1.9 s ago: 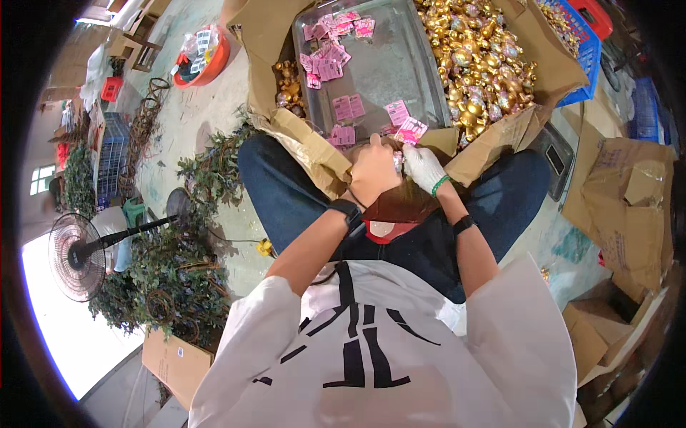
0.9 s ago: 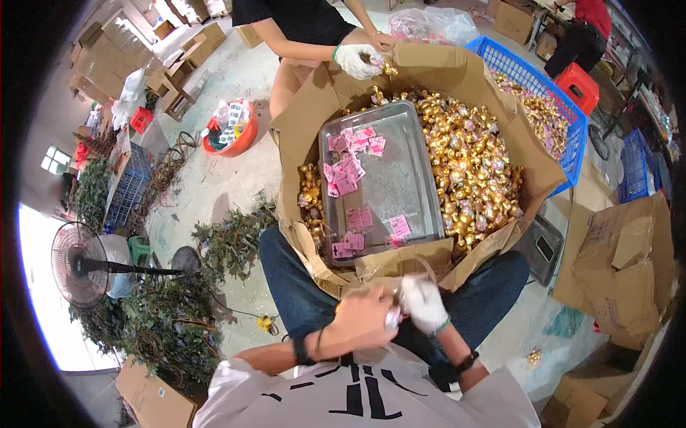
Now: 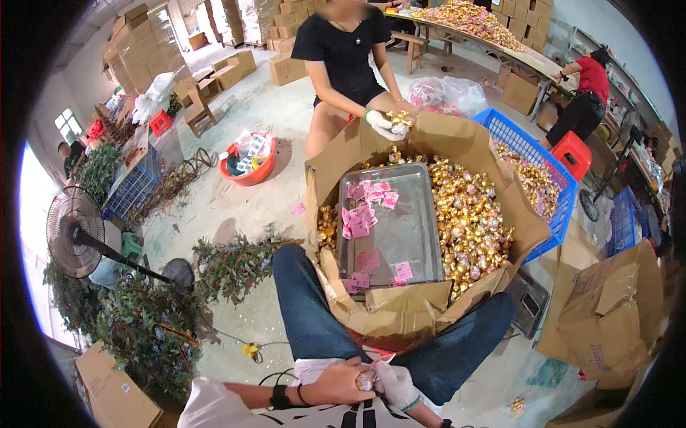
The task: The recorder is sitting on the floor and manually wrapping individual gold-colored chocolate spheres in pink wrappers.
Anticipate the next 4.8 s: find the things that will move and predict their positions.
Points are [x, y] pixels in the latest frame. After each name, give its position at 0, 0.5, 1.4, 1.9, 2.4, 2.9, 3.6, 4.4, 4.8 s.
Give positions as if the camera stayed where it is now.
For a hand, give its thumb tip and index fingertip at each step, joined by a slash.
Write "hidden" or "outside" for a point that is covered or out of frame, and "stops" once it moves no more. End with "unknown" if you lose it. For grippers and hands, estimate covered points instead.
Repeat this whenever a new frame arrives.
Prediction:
left hand: [373, 393]/[370, 371] [378, 398]/[371, 377] [372, 389]/[365, 375] [369, 375]/[367, 362] [370, 385]/[373, 368] [371, 390]/[365, 373] [373, 393]/[369, 376] [372, 399]/[373, 380] [374, 401]/[375, 384]

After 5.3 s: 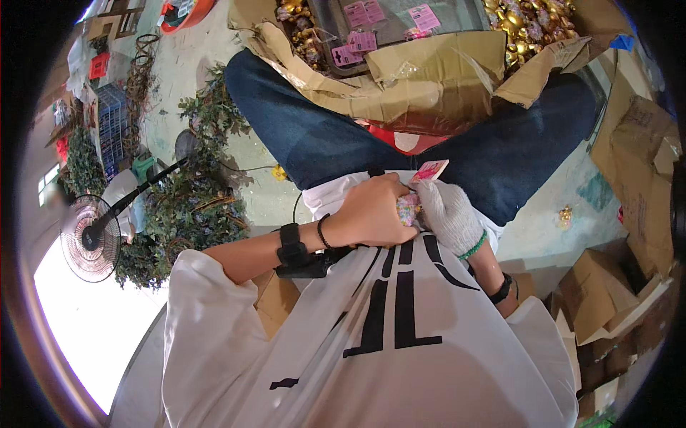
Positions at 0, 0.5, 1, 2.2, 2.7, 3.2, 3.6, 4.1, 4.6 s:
gold figurine with glittery head: [407, 209] [404, 214] [404, 211] [403, 195] [411, 170] [392, 110] [400, 109] [417, 131] [365, 130]
pink paper tag: [430, 170] [429, 171] [428, 172] [427, 157] [440, 141] [448, 75] [449, 68] [468, 91] [381, 65]
left hand: [410, 228]/[403, 199] [412, 229]/[402, 203] [406, 227]/[400, 201] [414, 213]/[399, 201] [418, 191]/[403, 154] [430, 119]/[443, 84] [433, 115]/[437, 88] [440, 142]/[448, 117] [399, 136]/[393, 106]
right hand: [422, 184]/[420, 199] [420, 189]/[416, 204] [420, 186]/[415, 204] [417, 172]/[418, 189] [426, 164]/[423, 159] [437, 113]/[430, 117] [438, 95]/[429, 107] [466, 123]/[449, 126] [559, 140]/[584, 110]

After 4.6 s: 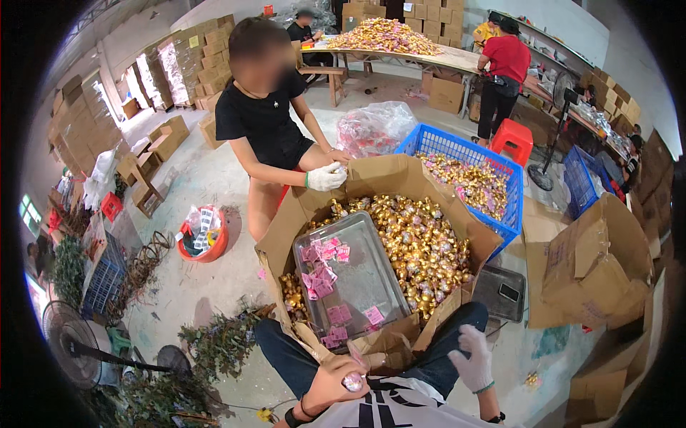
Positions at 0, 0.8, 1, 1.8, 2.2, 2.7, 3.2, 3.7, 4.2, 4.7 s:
gold figurine with glittery head: [353, 381] [373, 388] [369, 375] [377, 397] [368, 414] [332, 404] [339, 399] [349, 407] [342, 418] [350, 399]
left hand: [368, 382]/[364, 370] [383, 391]/[381, 376] [386, 385]/[372, 374] [375, 385]/[371, 390] [375, 393]/[367, 394] [378, 405]/[370, 404] [389, 402]/[375, 405] [391, 418]/[382, 416] [389, 422]/[381, 419] [395, 400]/[388, 398]
right hand: [454, 354]/[463, 331] [392, 386]/[393, 388] [398, 379]/[398, 376] [393, 393]/[387, 387] [394, 397]/[393, 391] [397, 408]/[395, 402] [391, 407]/[391, 408] [389, 407]/[376, 392] [377, 409]/[366, 400] [404, 408]/[397, 403]

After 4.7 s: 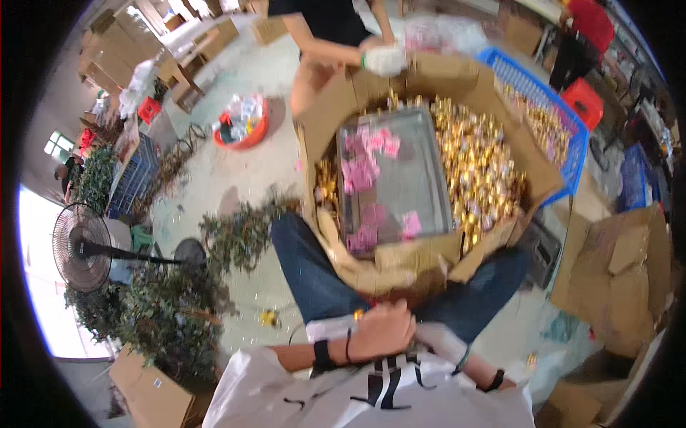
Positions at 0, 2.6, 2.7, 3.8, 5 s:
left hand: [409, 329]/[402, 323] [377, 262]/[373, 253] [377, 262]/[373, 253] [434, 298]/[449, 285] [429, 294]/[448, 282]
right hand: [416, 341]/[409, 333] [397, 217]/[402, 198] [400, 217]/[405, 201] [395, 224]/[398, 218] [382, 230]/[384, 225]

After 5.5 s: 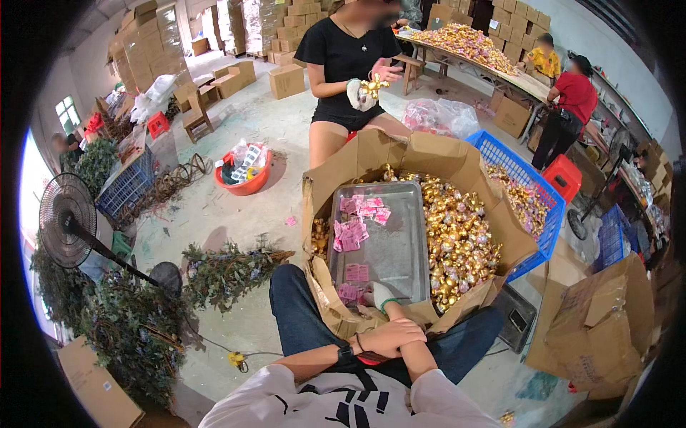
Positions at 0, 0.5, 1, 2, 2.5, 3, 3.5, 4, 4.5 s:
pink paper tag: hidden hidden hidden hidden hidden [387, 273] [407, 296] [387, 308] [382, 307]
right hand: [363, 296]/[365, 291] [363, 295]/[365, 291] [362, 295]/[364, 293] [363, 295]/[365, 291] [362, 294]/[365, 289] [385, 266]/[383, 265] [421, 287]/[419, 276] [397, 296]/[396, 288] [395, 304]/[398, 289]

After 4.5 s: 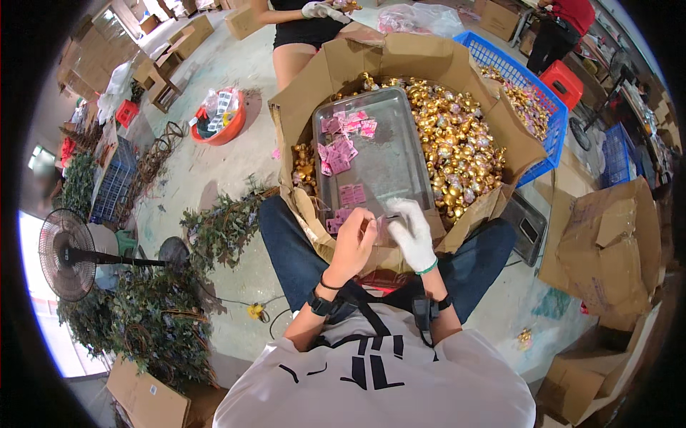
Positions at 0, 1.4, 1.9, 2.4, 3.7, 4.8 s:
gold figurine with glittery head: hidden hidden [437, 149] [364, 237] [227, 257] [364, 313]
left hand: [372, 220]/[372, 225] [436, 154]/[435, 139] [434, 157]/[430, 140] [363, 252]/[358, 234] [232, 306]/[206, 257] [373, 334]/[368, 308]
right hand: [395, 225]/[397, 207] [374, 228]/[370, 219] [373, 217]/[368, 220] [385, 210]/[374, 218] [347, 314]/[345, 312] [396, 324]/[395, 320]

